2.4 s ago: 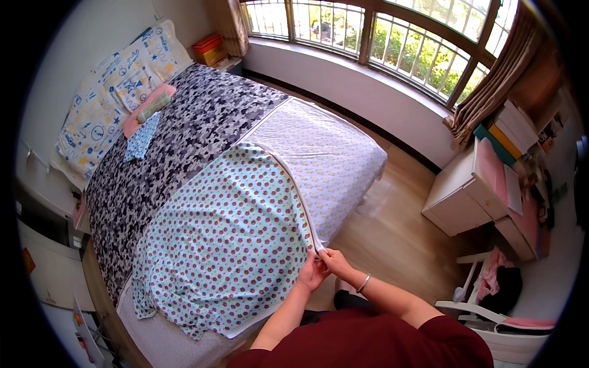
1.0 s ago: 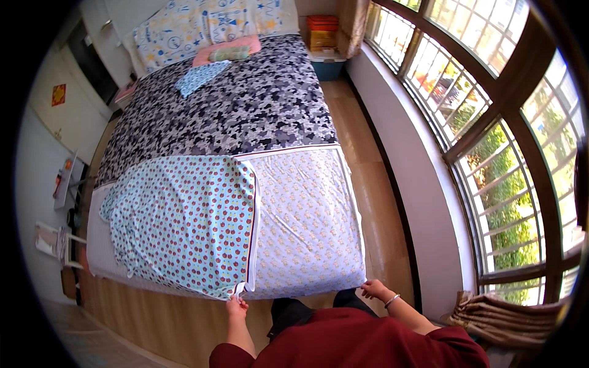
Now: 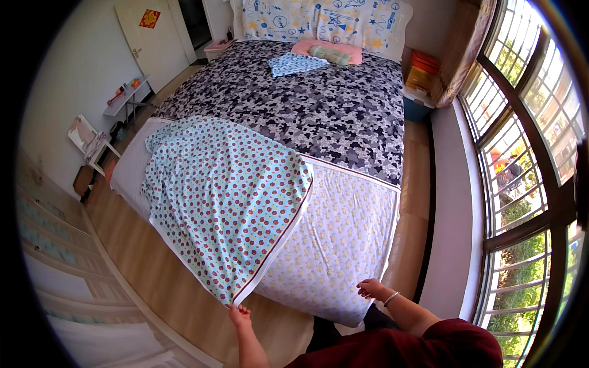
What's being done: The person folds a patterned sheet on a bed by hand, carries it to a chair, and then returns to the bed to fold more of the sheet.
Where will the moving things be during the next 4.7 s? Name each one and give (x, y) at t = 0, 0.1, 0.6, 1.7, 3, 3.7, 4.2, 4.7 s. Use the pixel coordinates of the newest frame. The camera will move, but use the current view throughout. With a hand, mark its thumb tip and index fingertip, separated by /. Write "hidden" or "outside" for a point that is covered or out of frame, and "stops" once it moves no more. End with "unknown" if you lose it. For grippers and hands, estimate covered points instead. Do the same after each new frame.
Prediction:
light blue bear-patterned sheet: (225, 193) (228, 190) (233, 184) (227, 181) (247, 172) (271, 192) (284, 187) (289, 191)
left hand: (228, 304)/(236, 305) (235, 301)/(242, 301) (251, 288)/(258, 287) (246, 307)/(245, 307) (249, 335)/(247, 329) (339, 330)/(343, 328) (354, 334)/(362, 334) (354, 335)/(361, 333)
right hand: (359, 285)/(357, 287) (365, 282)/(363, 284) (388, 250)/(386, 253) (342, 187)/(341, 191) (361, 134)/(360, 138) (396, 146)/(397, 150) (407, 154)/(407, 159) (397, 164)/(397, 165)

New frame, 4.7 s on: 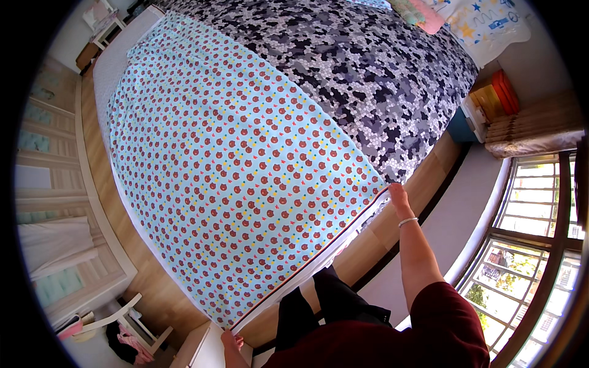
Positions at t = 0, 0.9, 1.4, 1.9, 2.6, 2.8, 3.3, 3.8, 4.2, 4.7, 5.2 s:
light blue bear-patterned sheet: (230, 152) (217, 147) (217, 116) (217, 116) (217, 116) (217, 116) (217, 116) (217, 116) (217, 116) (217, 116) (209, 118)
left hand: (227, 328)/(234, 331) (231, 328)/(237, 329) (243, 338)/(245, 338) (200, 364)/(202, 364) (141, 313)/(145, 313) (115, 284)/(118, 284) (85, 236)/(88, 237) (84, 153)/(84, 156) (90, 133)/(90, 135) (107, 88)/(106, 91) (128, 71)/(136, 68)
right hand: (391, 188)/(391, 187) (399, 202)/(405, 199) (261, 274)/(262, 266) (226, 300)/(230, 287) (210, 280)/(217, 281) (159, 251)/(163, 251) (131, 212)/(134, 217) (117, 172)/(119, 176) (110, 132)/(111, 136) (111, 109)/(113, 113) (120, 89)/(130, 86)

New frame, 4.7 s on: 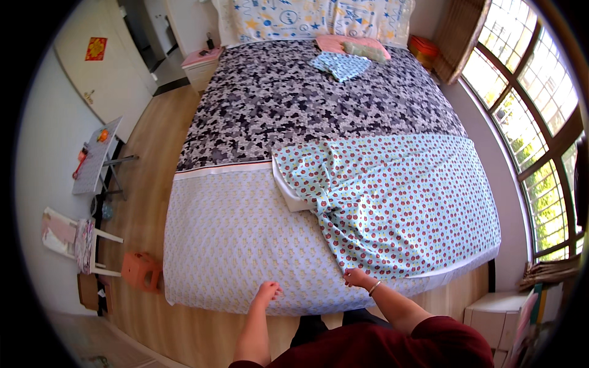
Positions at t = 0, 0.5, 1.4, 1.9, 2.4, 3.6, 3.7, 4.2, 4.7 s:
light blue bear-patterned sheet: (396, 201) (387, 202) (381, 210) stops
left hand: (277, 285)/(279, 288) (308, 236)/(297, 232) (288, 198)/(291, 202) (306, 248)/(304, 252) (311, 255)/(313, 257) (301, 299)/(306, 292) (296, 303)/(302, 297) (295, 318)/(299, 316) (274, 296)/(277, 300)
right hand: (342, 277)/(343, 279) (330, 254)/(341, 239) (354, 268)/(350, 269) (347, 260)/(348, 254) (334, 266)/(333, 266) (297, 286)/(297, 285) (295, 300)/(295, 291) (301, 322)/(296, 308) (294, 310)/(291, 302)

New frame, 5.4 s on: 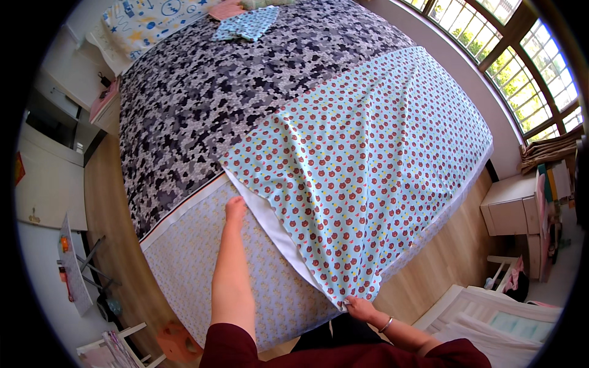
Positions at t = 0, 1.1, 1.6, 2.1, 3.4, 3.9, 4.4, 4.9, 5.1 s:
light blue bear-patterned sheet: (364, 161) (361, 169) (351, 173) (347, 181) (366, 155) stops
left hand: (243, 200)/(243, 198) (226, 164)/(228, 167) (187, 162)/(192, 166) (196, 180)/(196, 184) (309, 307)/(293, 299) (387, 281)/(375, 273) (416, 252)/(415, 254) (428, 222)/(428, 225) (431, 222)/(429, 227)
right hand: (347, 304)/(348, 303) (346, 307)/(345, 306) (350, 328)/(341, 327) (348, 328)/(341, 329) (401, 306)/(398, 308) (467, 279)/(464, 282) (480, 232)/(477, 234) (489, 184)/(487, 185) (486, 163)/(485, 164)

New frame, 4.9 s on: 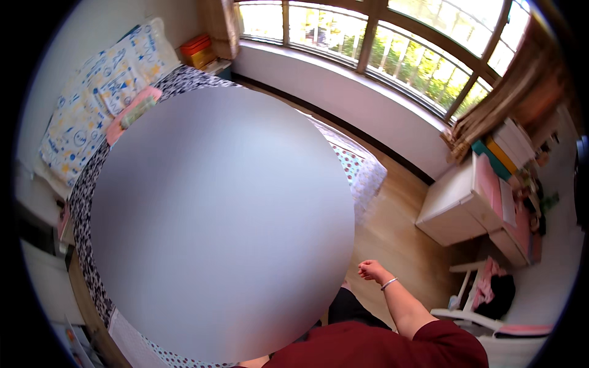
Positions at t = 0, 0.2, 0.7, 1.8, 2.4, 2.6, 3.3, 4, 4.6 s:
light blue bear-patterned sheet: (346, 164) (346, 164) (346, 164) (260, 193) (242, 219) (242, 221) (221, 210) (213, 192) (224, 205)
left hand: (270, 322)/(272, 324) (273, 322)/(277, 324) (291, 305)/(293, 308) (275, 312)/(286, 312) (255, 327)/(257, 322) (253, 330)/(255, 327) (188, 307)/(192, 303) (139, 229)/(143, 230) (148, 227)/(152, 226)
right hand: (362, 266)/(360, 267) (362, 231)/(361, 233) (363, 172)/(363, 173) (366, 167)/(367, 174) (368, 163)/(368, 159) (369, 162)/(369, 158) (359, 137)/(358, 136) (274, 100)/(274, 101) (259, 106)/(258, 109)

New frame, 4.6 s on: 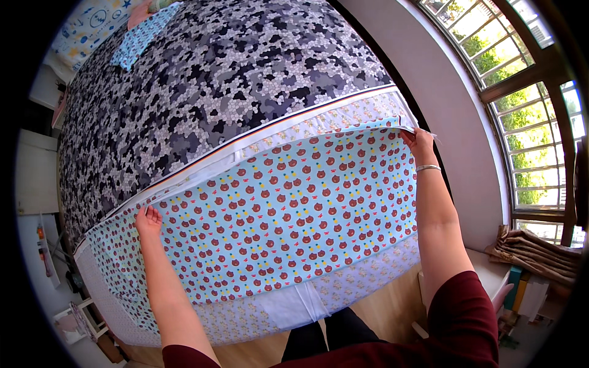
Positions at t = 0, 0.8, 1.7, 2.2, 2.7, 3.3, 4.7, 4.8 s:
light blue bear-patterned sheet: (267, 216) (208, 213) (208, 213) (208, 213) (208, 213) (198, 225) (201, 234) (203, 234)
left hand: (143, 207)/(148, 208) (241, 247)/(232, 232) (273, 345)/(276, 343) outside/(238, 367) (188, 340)/(189, 338) (167, 331)/(170, 327) (97, 259)/(99, 257) (106, 273)/(107, 272)
right hand: (414, 127)/(409, 127) (374, 198)/(380, 186) (330, 316)/(332, 313) (292, 352)/(295, 349) (242, 333)/(246, 331) (178, 302)/(184, 302) (152, 285)/(155, 286) (162, 289)/(164, 292)

